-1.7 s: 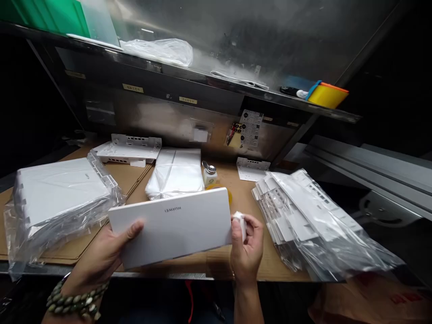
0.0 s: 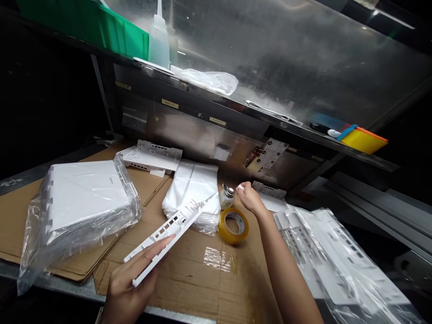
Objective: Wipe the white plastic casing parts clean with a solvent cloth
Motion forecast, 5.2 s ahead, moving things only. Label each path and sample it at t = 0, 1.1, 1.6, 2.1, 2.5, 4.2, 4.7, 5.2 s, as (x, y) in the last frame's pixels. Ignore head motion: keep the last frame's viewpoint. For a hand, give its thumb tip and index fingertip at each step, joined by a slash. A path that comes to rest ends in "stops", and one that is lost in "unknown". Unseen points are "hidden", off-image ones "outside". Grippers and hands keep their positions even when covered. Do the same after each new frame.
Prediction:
white plastic router casing: (172, 232) (177, 244) (185, 248) (186, 256) (189, 254) (186, 248) (182, 242) (146, 246)
small white wiping cloth: (240, 188) (213, 257) (229, 253) (236, 246) (287, 224) outside outside (225, 259)
left hand: (160, 259)/(168, 242) (162, 272)/(181, 257) (167, 278)/(185, 266) (169, 283)/(185, 274) (171, 277)/(174, 266) (171, 246)/(166, 213) (155, 235)/(150, 211) (96, 232)/(117, 212)
right hand: (237, 187)/(239, 187) (200, 256)/(196, 253) (216, 245)/(213, 249) (230, 238)/(226, 242) (284, 219)/(283, 222) outside outside (235, 264)/(230, 258)

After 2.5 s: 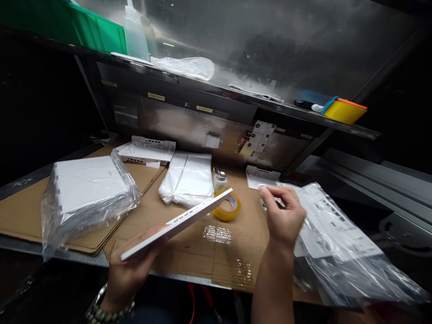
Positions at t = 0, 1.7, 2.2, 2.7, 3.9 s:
white plastic router casing: (179, 222) (175, 217) (172, 213) (144, 221) hidden
small white wiping cloth: (263, 191) (138, 271) (126, 279) (209, 224) (221, 192)
left hand: (164, 240)/(165, 230) (160, 213)/(157, 192) (146, 207)/(143, 191) (97, 208)/(116, 195) unknown
right hand: (261, 187)/(261, 190) (152, 273)/(141, 265) (143, 277)/(133, 273) (218, 227)/(214, 222) (220, 192)/(218, 192)

